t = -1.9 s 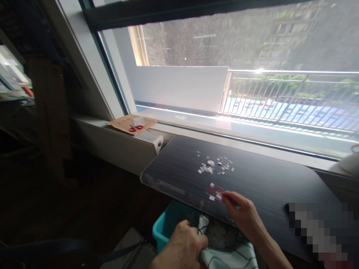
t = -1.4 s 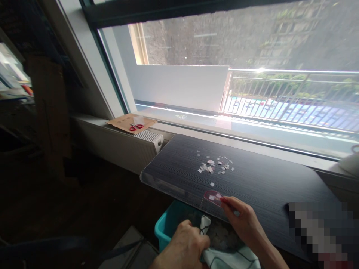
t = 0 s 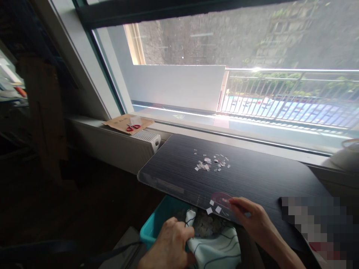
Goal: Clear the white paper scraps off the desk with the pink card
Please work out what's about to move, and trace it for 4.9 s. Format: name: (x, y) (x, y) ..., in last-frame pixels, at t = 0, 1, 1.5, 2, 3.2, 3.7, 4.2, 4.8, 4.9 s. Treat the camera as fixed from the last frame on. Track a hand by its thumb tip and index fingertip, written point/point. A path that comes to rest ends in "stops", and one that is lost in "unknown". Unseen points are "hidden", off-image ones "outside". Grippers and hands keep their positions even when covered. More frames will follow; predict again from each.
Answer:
translucent pink card: (222, 200) (233, 172) (223, 174) (225, 189) (226, 197) (222, 188) (228, 198) (225, 202) (226, 205)
right hand: (231, 206)/(226, 207) (240, 176)/(237, 173) (230, 175)/(227, 175) (233, 192)/(229, 192) (236, 201)/(231, 200) (231, 194)/(226, 193) (239, 205)/(233, 204) (235, 205)/(230, 205) (236, 208)/(230, 208)

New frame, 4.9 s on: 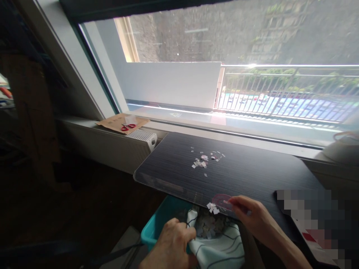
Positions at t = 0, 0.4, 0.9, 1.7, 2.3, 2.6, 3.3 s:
translucent pink card: (222, 201) (223, 203) (220, 205) (212, 177) (213, 189) (208, 196) (213, 180)
teal basin with striped cloth: (189, 229) (190, 229) (191, 230) (185, 229) (203, 233) stops
left hand: (193, 258)/(188, 253) (194, 259)/(189, 253) (195, 260)/(190, 254) (188, 259)/(185, 252) (206, 265)/(203, 256) (208, 266)/(204, 254) (203, 256)/(201, 254)
right hand: (232, 203)/(227, 204) (234, 207)/(228, 208) (232, 212)/(227, 212) (220, 180)/(216, 180) (222, 193)/(217, 194) (218, 198)/(212, 199) (221, 184)/(217, 183)

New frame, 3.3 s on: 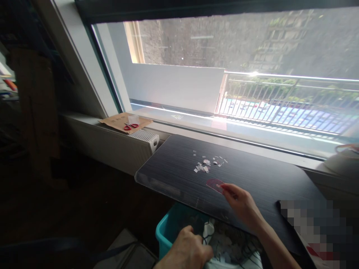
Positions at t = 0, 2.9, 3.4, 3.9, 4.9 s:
translucent pink card: (215, 185) (193, 180) (232, 201) (233, 199) (251, 217)
teal basin with striped cloth: (204, 238) hidden hidden (204, 241) (208, 253)
pile of white paper scraps: (206, 164) (204, 188) (211, 189) stops
right hand: (224, 190)/(219, 188) (205, 181)/(198, 182) (248, 207)/(239, 205) (249, 208)/(239, 205) (264, 225)/(256, 216)

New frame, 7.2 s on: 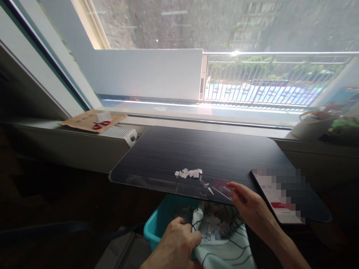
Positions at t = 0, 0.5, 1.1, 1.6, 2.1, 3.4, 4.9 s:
translucent pink card: (222, 188) (218, 186) (225, 190) (224, 193) (220, 190) (222, 188) (208, 193)
left hand: (202, 265)/(195, 254) (200, 266)/(193, 255) (202, 267)/(196, 256) (202, 264)/(195, 255) (197, 263)/(193, 254) (208, 266)/(200, 251) (203, 261)/(198, 246)
right hand: (232, 191)/(226, 186) (230, 189)/(223, 184) (235, 192)/(228, 186) (236, 194)/(228, 188) (232, 196)/(225, 194) (231, 196)/(225, 190) (217, 200)/(212, 196)

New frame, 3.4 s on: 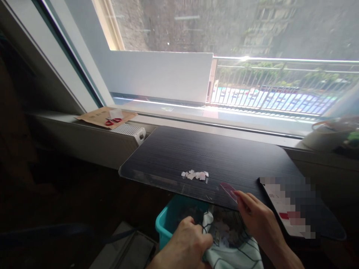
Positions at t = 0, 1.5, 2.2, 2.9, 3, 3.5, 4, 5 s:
translucent pink card: (229, 192) (215, 195) (219, 199) (191, 201) (202, 189) (211, 179) (213, 180) (220, 189)
teal basin with striped cloth: (205, 232) (202, 228) (204, 227) (191, 224) (192, 225) (193, 228) (194, 228) (200, 231)
left hand: (211, 268)/(204, 252) (207, 263)/(202, 247) (209, 262)/(203, 246) (195, 258)/(192, 242) (195, 259)/(192, 244) (198, 266)/(192, 251) (197, 266)/(193, 250) (204, 268)/(199, 252)
right hand: (238, 201)/(232, 194) (224, 203)/(218, 199) (228, 210)/(222, 203) (202, 203)/(197, 207) (211, 194)/(205, 192) (220, 184)/(215, 182) (222, 184)/(217, 182) (229, 195)/(223, 192)

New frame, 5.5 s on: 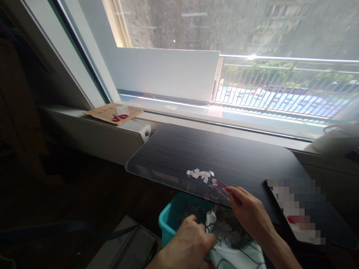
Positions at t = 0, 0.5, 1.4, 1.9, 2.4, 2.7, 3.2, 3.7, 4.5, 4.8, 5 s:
translucent pink card: (222, 189) (209, 198) (220, 190) (224, 187) (231, 193) (226, 194) (223, 190) (228, 193) (233, 199) (234, 208) (233, 207)
teal basin with striped cloth: (209, 230) (211, 230) (198, 226) (196, 226) (195, 226) (196, 227) (194, 226) (195, 224) (198, 227) stops
left hand: outside/(208, 252) outside/(211, 251) (200, 262)/(197, 247) (198, 258)/(195, 246) (198, 255)/(194, 245) (198, 254)/(195, 245) (197, 255)/(193, 245) (197, 252)/(195, 244) (200, 256)/(197, 247) (200, 253)/(196, 245) (202, 255)/(196, 245)
right hand: (232, 195)/(225, 191) (223, 204)/(215, 203) (228, 194)/(221, 193) (233, 193)/(226, 190) (242, 199)/(235, 196) (238, 199)/(231, 198) (233, 194)/(225, 193) (239, 199)/(231, 197) (246, 206)/(238, 207) (246, 215)/(240, 216) (248, 217)/(241, 218)

